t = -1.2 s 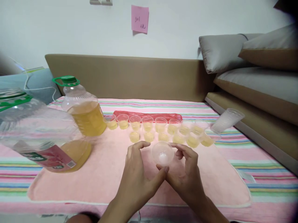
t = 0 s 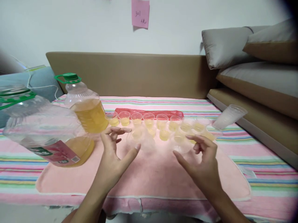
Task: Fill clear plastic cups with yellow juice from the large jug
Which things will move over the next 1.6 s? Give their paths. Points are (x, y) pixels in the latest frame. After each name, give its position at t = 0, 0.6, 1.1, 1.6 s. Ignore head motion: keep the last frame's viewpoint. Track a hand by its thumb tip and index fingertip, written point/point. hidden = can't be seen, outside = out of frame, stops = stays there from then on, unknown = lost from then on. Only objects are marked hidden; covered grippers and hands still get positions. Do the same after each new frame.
clear plastic cup: (141, 141) (153, 154) stops
clear plastic cup: (182, 144) (242, 136) (237, 137) (237, 139)
left hand: (137, 144)/(122, 133) (155, 159)/(148, 143) stops
right hand: (177, 149)/(194, 136) (231, 137)/(274, 139) (229, 134)/(264, 136) (233, 136)/(260, 138)

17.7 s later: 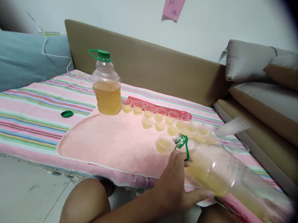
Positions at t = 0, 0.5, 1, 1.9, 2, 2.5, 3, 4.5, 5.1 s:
clear plastic cup: (163, 144) (163, 144) (163, 144) (163, 144) (163, 144) (163, 144) (163, 144) (172, 153) (172, 153)
large juice jug with pink label and green handle: (228, 177) (226, 196) (126, 149) (85, 108) (84, 107) (82, 104) stops
left hand: (215, 199)/(195, 162) (218, 174)/(202, 177) unknown

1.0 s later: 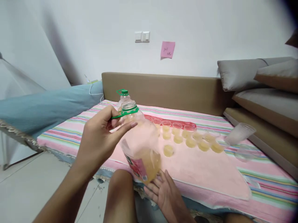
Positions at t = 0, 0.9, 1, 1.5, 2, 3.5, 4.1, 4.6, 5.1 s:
clear plastic cup: (169, 149) (169, 149) (169, 149) (169, 149) (169, 149) (176, 153) (175, 152) (167, 149) (151, 132)
large juice jug with pink label and green handle: (140, 146) (116, 123) (116, 122) stops
left hand: (134, 121)/(112, 128) (117, 108)/(110, 109) (118, 107)/(111, 109) (146, 115)/(143, 122) (152, 126)/(152, 123) (151, 132)/(152, 131) (152, 132)/(153, 131) (147, 128)/(149, 127) (156, 146)/(154, 153)
right hand: (163, 169)/(148, 167) (144, 178)/(141, 188) (145, 177)/(142, 189) (177, 128)/(177, 136) (175, 143)/(181, 141) (177, 155)/(180, 145) (175, 154)/(179, 145) (169, 152)/(173, 142) (151, 132)/(156, 125)

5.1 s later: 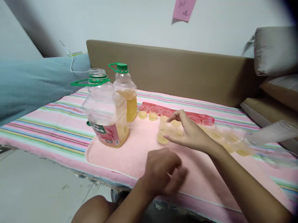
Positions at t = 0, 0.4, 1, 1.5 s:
clear plastic cup: (165, 133) (150, 124) (150, 124) (147, 123)
left hand: (188, 171)/(178, 175) (217, 208)/(184, 188) (218, 205)/(187, 188) (211, 196)/(186, 185)
right hand: (166, 134)/(173, 121) (150, 124)/(155, 116) (150, 125)/(157, 116) (159, 118)/(167, 119)

